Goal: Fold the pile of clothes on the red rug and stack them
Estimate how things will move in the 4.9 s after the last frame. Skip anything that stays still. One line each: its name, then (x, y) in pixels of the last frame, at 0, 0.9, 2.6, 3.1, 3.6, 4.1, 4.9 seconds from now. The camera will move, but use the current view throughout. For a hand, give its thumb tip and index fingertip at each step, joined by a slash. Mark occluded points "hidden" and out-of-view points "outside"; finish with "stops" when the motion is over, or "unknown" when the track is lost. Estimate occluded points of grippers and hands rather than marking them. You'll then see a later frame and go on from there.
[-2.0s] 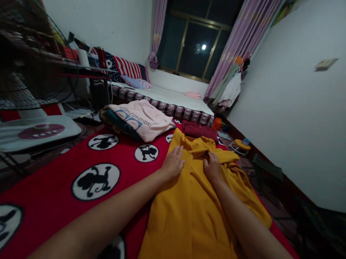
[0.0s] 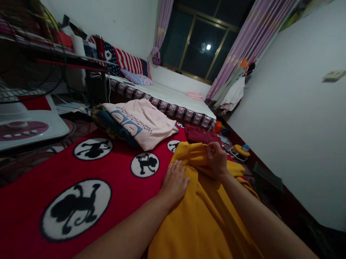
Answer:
mustard yellow long-sleeved top: (197, 201) (198, 201) (203, 225) (210, 223) (208, 227) (214, 223) (206, 218)
left hand: (188, 178)/(185, 169) (188, 178)/(187, 166) (174, 164)/(175, 153) (189, 185)/(201, 181) (193, 190)/(196, 194) (191, 187)/(194, 175) (194, 192)/(195, 177)
right hand: (204, 152)/(202, 151) (190, 135)/(191, 133) (186, 168)/(181, 164) (203, 255)/(196, 243) outside outside (207, 171)/(203, 169)

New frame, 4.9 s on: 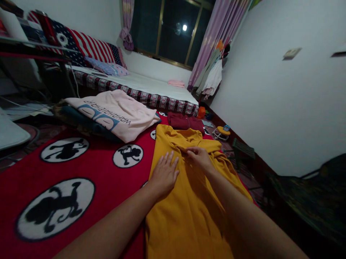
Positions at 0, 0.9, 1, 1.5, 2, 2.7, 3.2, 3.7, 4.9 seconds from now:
mustard yellow long-sleeved top: (190, 189) (195, 183) (196, 184) (196, 189) (197, 180) (196, 181) (195, 181) (195, 175) (191, 168)
left hand: (179, 171)/(179, 158) (179, 170)/(179, 160) (179, 170)/(179, 160) (169, 155)/(169, 148) (167, 157)/(171, 152) (187, 133)/(180, 134) (187, 132)/(183, 131) (166, 124)/(166, 123) (172, 158)/(177, 150)
right hand: (189, 151)/(186, 150) (218, 130)/(221, 132) (228, 129)/(231, 130) (219, 132)/(216, 130) (181, 222)/(181, 224) (247, 185)/(242, 179) (238, 178)/(232, 173) (193, 217)/(185, 209) (177, 169)/(172, 167)

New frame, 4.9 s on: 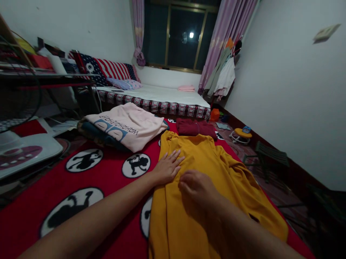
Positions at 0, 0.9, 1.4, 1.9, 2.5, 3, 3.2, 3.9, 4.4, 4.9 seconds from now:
mustard yellow long-sleeved top: (200, 180) (195, 186) (201, 208) (203, 211) (203, 208) (203, 210) (204, 211) (201, 212) (201, 211) (204, 208)
left hand: (180, 168)/(185, 159) (179, 165)/(172, 152) (178, 164)/(173, 152) (168, 243)/(179, 232) outside outside outside (170, 205)/(169, 192) (176, 215)/(180, 204) (182, 206)/(187, 187)
right hand: (184, 180)/(179, 179) (172, 139)/(173, 139) (192, 180)/(188, 176) outside outside outside outside (195, 207)/(195, 190) (190, 214)/(186, 195) (254, 204)/(259, 201)

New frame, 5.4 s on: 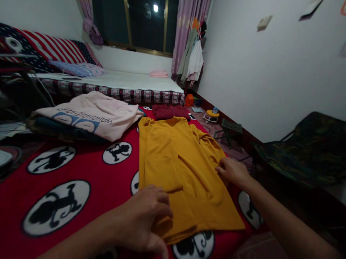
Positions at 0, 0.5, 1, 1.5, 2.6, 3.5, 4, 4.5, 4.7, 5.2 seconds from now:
mustard yellow long-sleeved top: (178, 169) (179, 171) (176, 172) (173, 171) (178, 170) (178, 177) (176, 176) (176, 175) (174, 174) (167, 173)
left hand: (169, 257)/(168, 227) (160, 235)/(162, 242) (163, 168)/(165, 158) (162, 165)/(161, 150) (163, 164)/(161, 152) (173, 158)/(178, 155) (170, 154)/(174, 152) (158, 147)/(160, 145) (153, 135)/(155, 132) (135, 125)/(138, 124)
right hand: (217, 167)/(220, 168) (206, 167)/(208, 159) (191, 137)/(194, 134) (188, 127)/(188, 126) (195, 155)/(192, 155) (199, 111)/(197, 107) (211, 170)/(207, 165) (217, 179)/(216, 181) (213, 174)/(213, 177) (181, 178)/(177, 177)

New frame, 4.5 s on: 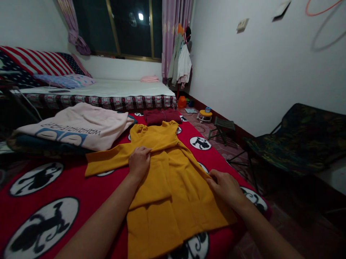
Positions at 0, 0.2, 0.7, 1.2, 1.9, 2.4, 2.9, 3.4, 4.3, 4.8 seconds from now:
mustard yellow long-sleeved top: (169, 180) (167, 179) (159, 178) (157, 167) (159, 166) (158, 164) (155, 162) (152, 160) (154, 165) (157, 175)
left hand: (149, 153)/(152, 151) (144, 141)/(145, 139) (124, 133)/(127, 132) (141, 143)/(143, 136) (142, 138)/(138, 135) (152, 157)/(154, 154) (134, 139)/(133, 147) (132, 155)/(126, 161) (128, 142)/(129, 147) (123, 146)/(123, 147)
right hand: (210, 179)/(209, 181) (204, 175)/(204, 177) (172, 183)/(169, 181) (178, 127)/(174, 124) (175, 123)/(168, 122) (173, 128)/(166, 127) (164, 124)/(169, 125) (164, 121)/(162, 121) (158, 126)/(157, 125) (156, 138)/(153, 136)

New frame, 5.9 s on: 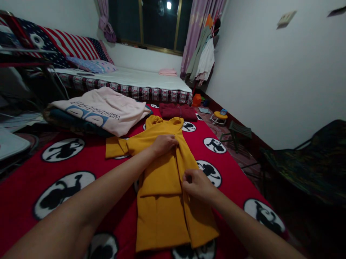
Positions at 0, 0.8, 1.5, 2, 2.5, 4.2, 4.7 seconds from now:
left hand: (176, 144)/(177, 146) (137, 151)/(143, 151) (80, 140)/(85, 139) (111, 156)/(113, 139) (120, 172)/(119, 168) (192, 200)/(192, 189) (167, 154)/(171, 153)
right hand: (187, 183)/(185, 185) (178, 168)/(174, 164) (172, 155)/(174, 144) stops

